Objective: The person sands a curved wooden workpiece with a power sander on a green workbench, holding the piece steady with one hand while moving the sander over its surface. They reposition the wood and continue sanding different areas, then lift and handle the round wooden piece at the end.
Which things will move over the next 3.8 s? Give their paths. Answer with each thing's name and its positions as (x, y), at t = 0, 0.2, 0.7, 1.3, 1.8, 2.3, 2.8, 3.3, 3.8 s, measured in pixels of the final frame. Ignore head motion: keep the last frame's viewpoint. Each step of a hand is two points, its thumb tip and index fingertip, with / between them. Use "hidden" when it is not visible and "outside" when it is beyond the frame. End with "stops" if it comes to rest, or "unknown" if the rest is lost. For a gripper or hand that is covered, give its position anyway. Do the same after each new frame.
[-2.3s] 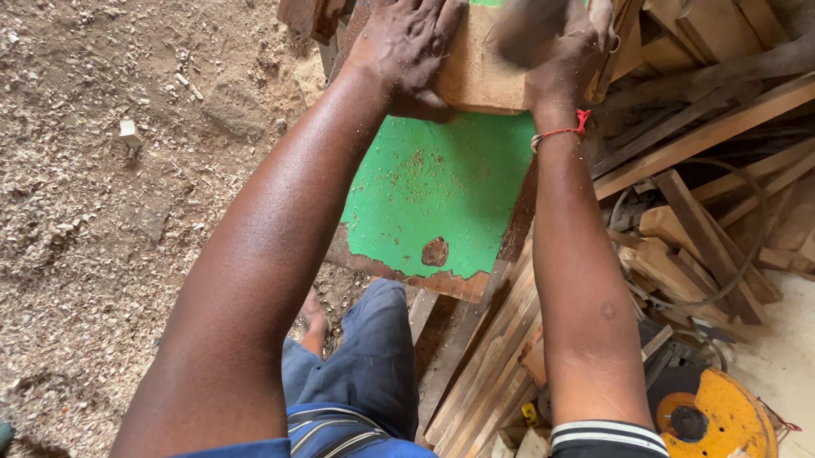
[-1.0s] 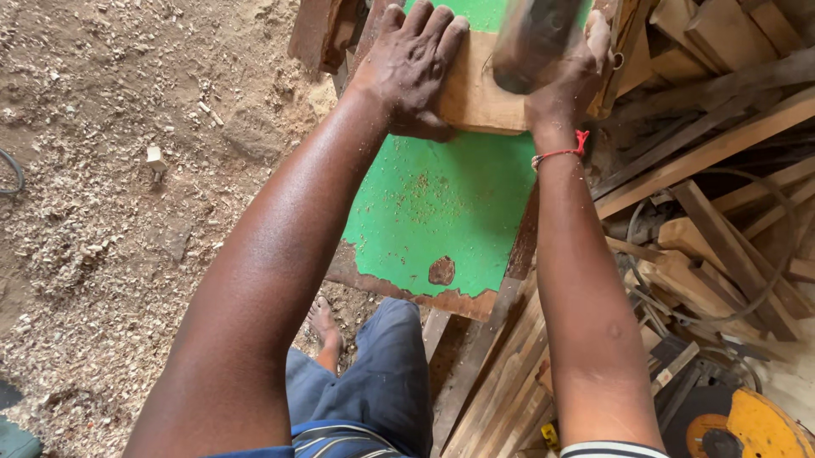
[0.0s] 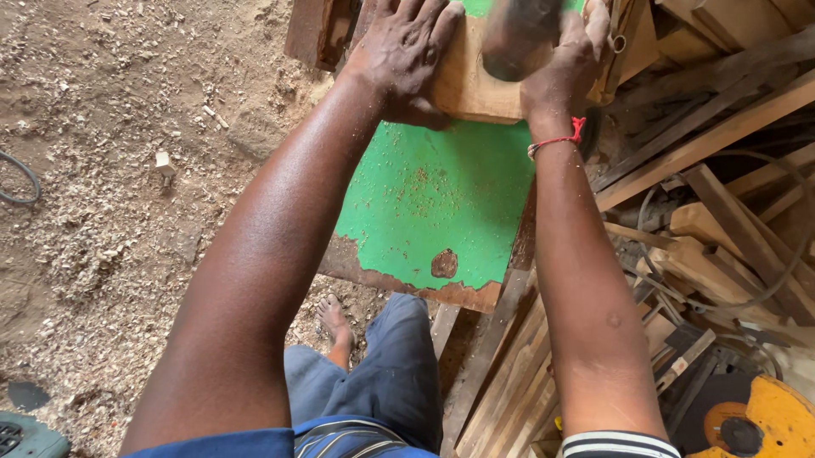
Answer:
left hand: (450, 132)/outside (454, 132)/outside (443, 126)/(451, 0) (441, 123)/(453, 1) (443, 119)/(464, 3) (444, 120)/outside (443, 117)/outside (445, 115)/(473, 1) (443, 110)/outside
right hand: (552, 16)/(557, 23) (574, 15)/(577, 1) (550, 7)/(553, 20) (570, 28)/(578, 12) (556, 18)/(555, 14) (537, 34)/(587, 7) (548, 47)/(556, 33) (529, 66)/(573, 23) (553, 51)/(553, 10)

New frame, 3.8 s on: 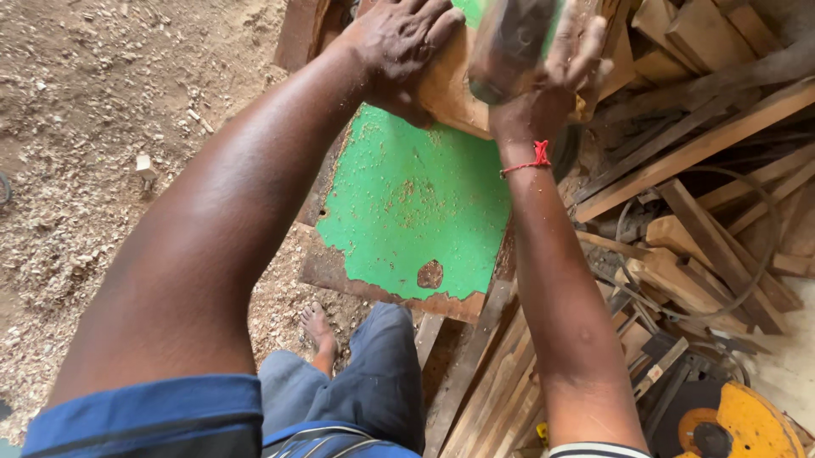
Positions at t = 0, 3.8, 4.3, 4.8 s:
wooden board with curved cutouts: (458, 87) (497, 88) (490, 85) (488, 79)
right hand: (535, 70)/(535, 30) (540, 57)/(561, 54) (535, 49)/(554, 53) (532, 42)/(549, 55)

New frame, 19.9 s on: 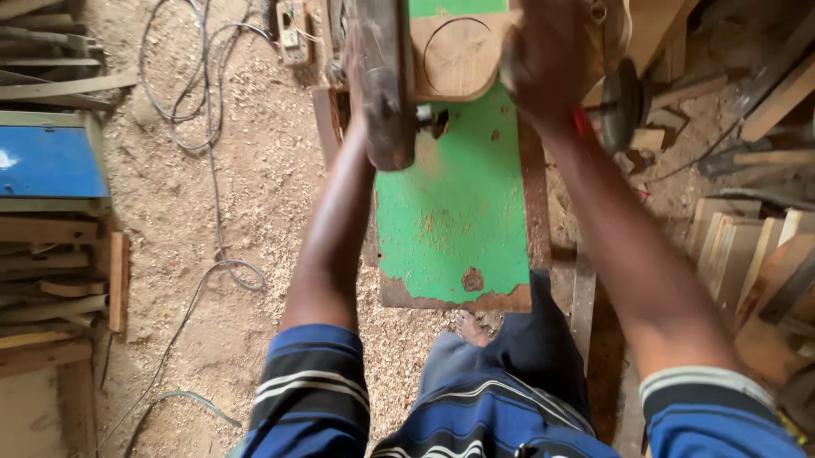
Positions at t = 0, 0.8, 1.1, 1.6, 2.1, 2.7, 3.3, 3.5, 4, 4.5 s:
wooden board with curved cutouts: (461, 56) (377, 69) (381, 149) (415, 223) (460, 239) (484, 292) (307, 316) (266, 351) stops
round wooden disc: (458, 55) (422, 50) (385, 134) (394, 213) (436, 238) (438, 239) (438, 239) (438, 239) (438, 239) (460, 235)
left hand: (416, 63)/outside (399, 116)/(348, 87) (414, 198)/(349, 179) (400, 265)/(352, 246) (409, 253)/(392, 239) (404, 321)/(381, 286) (283, 384)/(290, 384) (339, 382)/(298, 398) (375, 408)/(408, 401) (371, 390)/(359, 380)
right hand: (501, 19)/outside (617, 330)/(635, 299) (559, 351)/(584, 340) (476, 286)/(507, 230) (476, 282)/(486, 206) (479, 332)/(478, 257) (421, 417)/(419, 357) (429, 371)/(432, 323) (525, 316)/(531, 286) (440, 259)/(490, 213)

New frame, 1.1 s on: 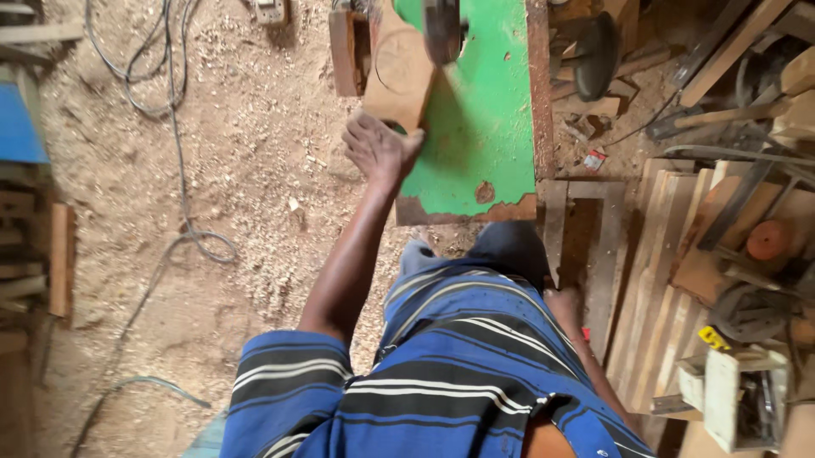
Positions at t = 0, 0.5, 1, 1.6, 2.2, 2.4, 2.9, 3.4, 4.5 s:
wooden board with curved cutouts: (399, 74) (430, 145) (465, 167) (489, 211) (300, 267) (255, 306) stops
round wooden disc: (402, 60) (410, 136) (448, 160) (456, 153) (456, 153) (456, 153) (456, 153) (472, 154) (518, 115)
left hand: (420, 131)/(359, 111) (412, 189)/(369, 169) (419, 180)/(403, 166) (420, 237)/(401, 201) (286, 324)/(291, 326) (339, 323)/(296, 343) (378, 342)/(406, 335) (371, 329)/(356, 322) (400, 333)/(391, 325)
right hand: (545, 274)/(565, 264) (484, 203)/(519, 142) (480, 205)/(494, 128) (488, 242)/(494, 165) (455, 297)/(439, 263) (449, 274)/(444, 240) (530, 222)/(536, 194) (449, 183)/(501, 130) (569, 121)/(596, 92)

